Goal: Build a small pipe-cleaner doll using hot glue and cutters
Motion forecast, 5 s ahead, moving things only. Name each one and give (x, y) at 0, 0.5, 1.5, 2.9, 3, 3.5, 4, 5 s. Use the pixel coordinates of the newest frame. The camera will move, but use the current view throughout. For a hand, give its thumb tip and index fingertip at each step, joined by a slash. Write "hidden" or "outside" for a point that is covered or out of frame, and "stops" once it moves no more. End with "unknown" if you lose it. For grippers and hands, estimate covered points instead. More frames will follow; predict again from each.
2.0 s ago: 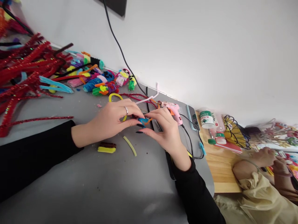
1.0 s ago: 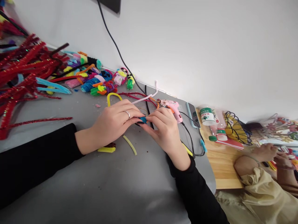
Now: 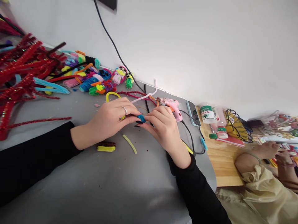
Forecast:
left hand: (140, 117)/(140, 118) (141, 116)/(140, 119) (140, 116)/(142, 119) (140, 116)/(144, 119) (140, 116)/(144, 120) (140, 114)/(144, 118) (138, 113)/(143, 117) (140, 114)/(144, 112)
right hand: (138, 123)/(142, 123) (139, 122)/(141, 125) (141, 120)/(138, 116) (141, 121)/(139, 121) (140, 120)/(139, 121) (137, 121)/(138, 121) (142, 118)/(137, 120) (144, 115)/(139, 114)

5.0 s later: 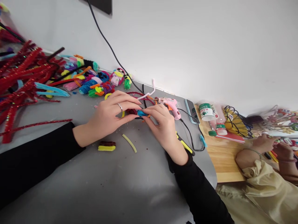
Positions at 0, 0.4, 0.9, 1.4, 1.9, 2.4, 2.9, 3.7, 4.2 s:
folded blue pipe cleaner piece: (141, 114) (141, 116) (142, 113) (139, 116) (138, 117) (138, 117) (128, 121) stops
left hand: (139, 113)/(142, 111) (139, 113)/(140, 117) (139, 112)/(144, 108) (136, 108)/(140, 113) (135, 113)/(138, 118) (129, 101)/(135, 102) (128, 102)/(133, 101) (134, 101)/(131, 97) (132, 98)/(128, 100)
right hand: (142, 114)/(138, 113) (141, 116)/(138, 117) (144, 113)/(140, 113) (142, 117)/(136, 113) (140, 118)/(134, 116) (141, 117)/(134, 116) (132, 127)/(133, 120) (160, 108)/(157, 123) (152, 110)/(150, 117)

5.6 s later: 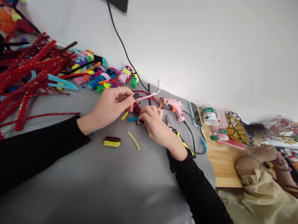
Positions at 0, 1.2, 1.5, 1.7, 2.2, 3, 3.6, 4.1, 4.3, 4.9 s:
folded blue pipe cleaner piece: (133, 119) (133, 119) (133, 119) (133, 119) (132, 119) (139, 110) (141, 115) (144, 113) (144, 112) (146, 115)
left hand: (137, 99)/(133, 106) (138, 99)/(134, 106) (136, 99)/(133, 106) (136, 99)/(133, 106) (135, 121)/(131, 118) (138, 109)/(140, 103) (138, 112)/(144, 109) (138, 113)/(142, 111) (139, 112)/(144, 112) (140, 113)/(143, 115)
right hand: (147, 120)/(139, 125) (143, 123)/(138, 127) (145, 126)/(140, 126) (142, 125)/(140, 128) (154, 116)/(149, 117) (152, 113)/(146, 106) (146, 118)/(143, 117) (150, 116)/(146, 116) (150, 115)/(146, 115) (147, 116)/(145, 117)

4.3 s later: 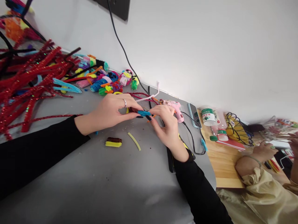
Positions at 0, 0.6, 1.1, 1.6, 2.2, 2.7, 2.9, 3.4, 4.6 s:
folded blue pipe cleaner piece: (144, 113) (146, 116) (146, 116) (147, 115) (157, 109) (157, 107) (156, 109) (148, 114) (143, 124)
yellow and brown pipe cleaner bundle: (114, 142) (114, 142) (114, 142) (114, 142) (114, 142) (120, 140) (138, 108) (139, 97) (134, 97)
pink hot glue gun: (175, 108) (175, 108) (175, 108) (175, 108) (175, 108) (175, 108) (175, 108) (175, 108) (179, 96)
left hand: (139, 113)/(144, 113) (141, 114)/(143, 116) (140, 113)/(142, 116) (140, 112)/(144, 109) (133, 103)/(137, 106) (124, 140)/(123, 137) (144, 110)/(141, 103) (143, 97)/(143, 95) (141, 107)/(140, 94)
right hand: (150, 116)/(146, 116) (147, 117)/(145, 118) (146, 118)/(146, 122) (148, 116)/(146, 117) (157, 111)/(157, 109) (156, 111)/(157, 104) (156, 112)/(156, 106) (148, 116)/(148, 114) (177, 106)/(186, 102)

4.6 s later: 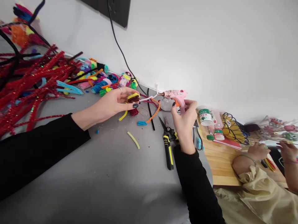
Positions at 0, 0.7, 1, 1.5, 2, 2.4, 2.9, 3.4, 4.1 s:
folded blue pipe cleaner piece: (142, 123) (142, 123) (142, 123) (142, 123) (142, 123) (142, 123) (142, 123) (142, 123) (146, 117)
yellow and brown pipe cleaner bundle: (133, 98) (132, 105) (132, 105) (132, 105) (132, 103) (132, 103) (131, 102) (132, 99) (134, 103)
pink hot glue gun: (176, 96) (161, 100) (161, 100) (160, 100) (163, 99) (165, 99) (166, 99) (170, 108) (169, 109)
left hand: (140, 107)/(139, 95) (136, 108)/(142, 104) (137, 108)/(142, 104) (137, 108)/(142, 104) (136, 108)/(142, 103) (135, 107)/(142, 101) (134, 106)/(141, 100) (134, 104)/(139, 98) (136, 108)/(139, 102)
right hand: (174, 106)/(182, 103) (160, 108)/(166, 104) (160, 108)/(164, 104) (161, 108)/(164, 103) (163, 107)/(166, 103) (165, 106)/(168, 103) (167, 106)/(169, 102) (169, 111)/(174, 110) (149, 119)/(147, 119)

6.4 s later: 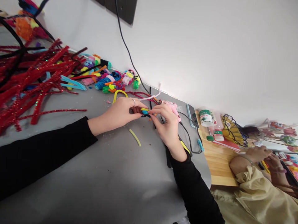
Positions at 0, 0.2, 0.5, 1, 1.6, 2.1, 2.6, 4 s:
folded blue pipe cleaner piece: (145, 113) (147, 109) (146, 109) (145, 112) (144, 114) (145, 111) (146, 119) (141, 124)
yellow and brown pipe cleaner bundle: (139, 110) (139, 108) (140, 106) (140, 109) (140, 111) (141, 108) (140, 116) (143, 122)
long black pipe cleaner: (88, 70) (88, 70) (88, 70) (88, 70) (88, 70) (88, 70) (88, 70) (98, 62)
left hand: (141, 113)/(147, 110) (141, 111)/(147, 107) (141, 110)/(148, 105) (140, 112)/(148, 109) (140, 114)/(148, 112) (139, 110)/(147, 108) (140, 120)/(147, 116) (84, 57)/(82, 57)
right hand: (151, 113)/(148, 114) (148, 113)/(154, 104) (152, 111)/(154, 104) (150, 113)/(148, 113) (150, 114)/(148, 115) (150, 114)/(155, 103) (174, 104)/(170, 114) (170, 104)/(161, 115)

